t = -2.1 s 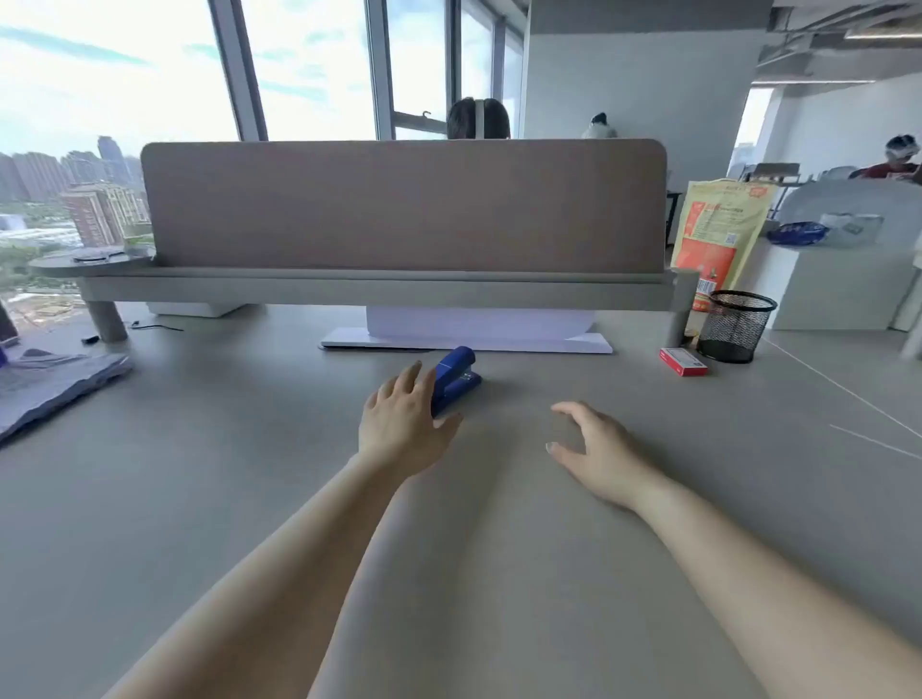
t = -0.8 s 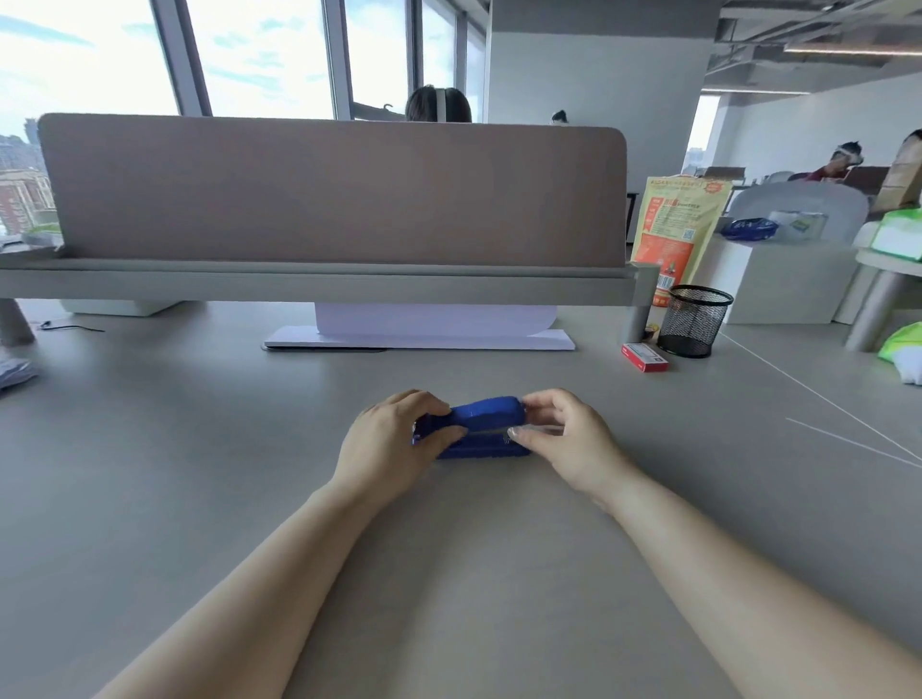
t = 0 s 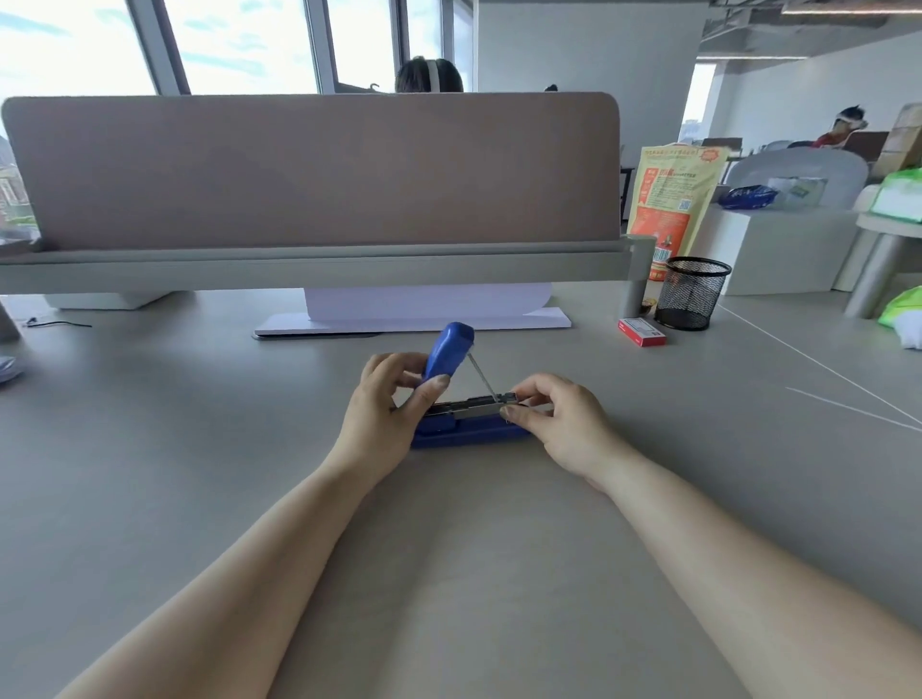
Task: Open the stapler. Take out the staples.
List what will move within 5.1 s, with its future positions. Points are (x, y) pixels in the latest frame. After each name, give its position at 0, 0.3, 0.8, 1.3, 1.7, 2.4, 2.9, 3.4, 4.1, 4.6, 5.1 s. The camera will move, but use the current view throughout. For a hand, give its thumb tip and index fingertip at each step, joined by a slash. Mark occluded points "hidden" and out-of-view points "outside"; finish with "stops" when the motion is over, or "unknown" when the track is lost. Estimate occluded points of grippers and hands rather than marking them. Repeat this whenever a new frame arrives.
blue stapler: (467, 419) (462, 420) (449, 414) stops
red and white staple box: (643, 331) (643, 331) (643, 331) (643, 331) (643, 331) (643, 331) (642, 331) (679, 410) (685, 445) (690, 450) (696, 453)
left hand: (443, 378)/(441, 365) (428, 369)/(426, 368) (389, 375)/(358, 317) (380, 405)/(349, 396) (407, 393)/(375, 348) (668, 446)/(644, 404) (669, 444)/(650, 405) (667, 452)/(643, 419) (669, 465)/(658, 418) (671, 465)/(674, 423) (682, 468)/(687, 425)
right hand: (502, 405)/(509, 401) (506, 400)/(513, 394) (519, 397)/(520, 397) (524, 406)/(521, 401) (538, 390)/(539, 386) (683, 394)/(690, 384) (630, 351)/(641, 326) (694, 436)/(676, 416) (709, 468)/(703, 431) (714, 472)/(710, 426) (724, 479)/(727, 430)

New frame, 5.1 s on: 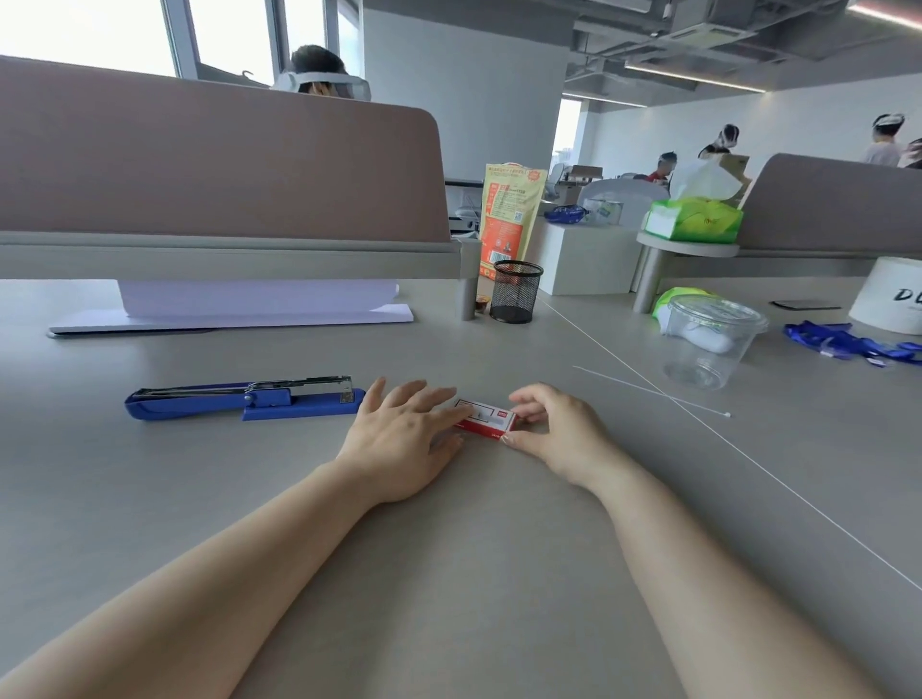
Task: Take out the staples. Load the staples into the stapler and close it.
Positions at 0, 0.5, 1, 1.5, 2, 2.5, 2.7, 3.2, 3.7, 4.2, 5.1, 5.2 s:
silver strip of staples: hidden hidden hidden hidden hidden (508, 422) (508, 422) (535, 415) (525, 419) (502, 420) (322, 385) (313, 372)
left hand: (464, 431)/(475, 396) (463, 429)/(465, 405) (460, 435)/(453, 416) (460, 432)/(455, 416) (460, 433)/(455, 416) (462, 432)/(458, 414) (460, 431)/(457, 414) (460, 431)/(459, 414) (460, 433)/(457, 415) (459, 434)/(455, 416) (218, 406)/(213, 380) (217, 401)/(213, 374)
right hand: (503, 438)/(508, 398) (510, 441)/(509, 402) (531, 420)/(507, 405) (511, 420)/(501, 414) (509, 415)/(503, 410) (510, 401)/(510, 402) (507, 403)/(507, 398) (537, 395)/(522, 390) (528, 396)/(512, 396) (504, 399)/(491, 400) (338, 368)/(317, 362) (332, 361)/(313, 353)

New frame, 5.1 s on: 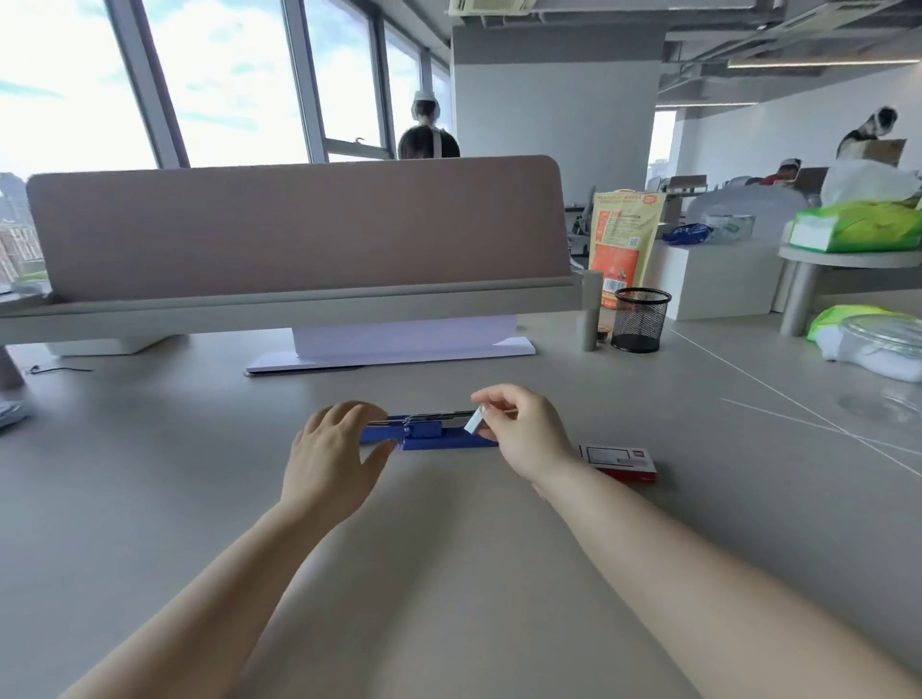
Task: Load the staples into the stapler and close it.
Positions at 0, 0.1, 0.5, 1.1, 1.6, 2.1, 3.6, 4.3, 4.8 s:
blue stapler: (418, 431) (418, 431) (416, 431) (416, 436) (415, 438) (416, 437) (413, 438) (434, 430) (441, 431)
silver strip of staples: (475, 419) (466, 407) (469, 400) (469, 405) (467, 414) (466, 418) hidden hidden hidden
left hand: (388, 437)/(383, 414) (387, 433)/(381, 409) (393, 437)/(390, 412) (391, 433)/(397, 414) (390, 435)/(399, 418) (391, 435)/(398, 417) (367, 408)/(342, 395) (407, 405)/(410, 378) (423, 432)/(429, 392)
right hand: (489, 404)/(470, 398) (482, 397)/(465, 390) (479, 406)/(472, 388) (477, 408)/(471, 397) (475, 415)/(467, 405) (473, 417)/(466, 410) (492, 429)/(500, 404) (497, 415)/(486, 398) (510, 419)/(465, 397)

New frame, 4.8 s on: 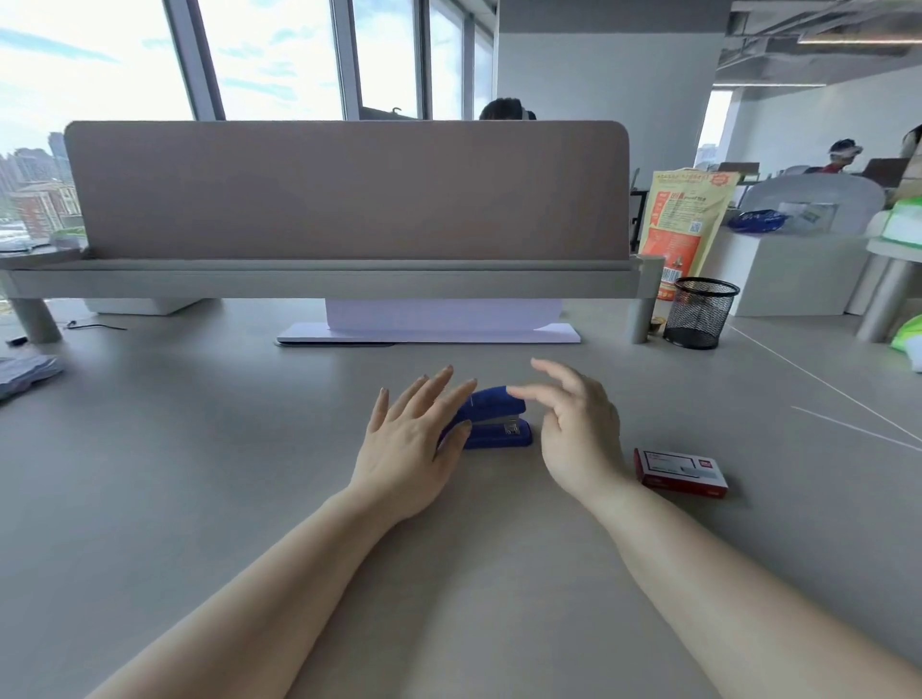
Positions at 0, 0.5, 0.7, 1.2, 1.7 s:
red and white staple box: (680, 473) (680, 473) (680, 473) (649, 457) (644, 436)
left hand: (466, 420)/(473, 377) (471, 427)/(476, 383) (471, 426)/(473, 387) (492, 453)/(477, 388) (534, 444)/(499, 374)
right hand: (560, 413)/(512, 385) (557, 424)/(516, 390) (550, 421)/(525, 382) (663, 472)/(642, 436) (642, 457)/(636, 432)

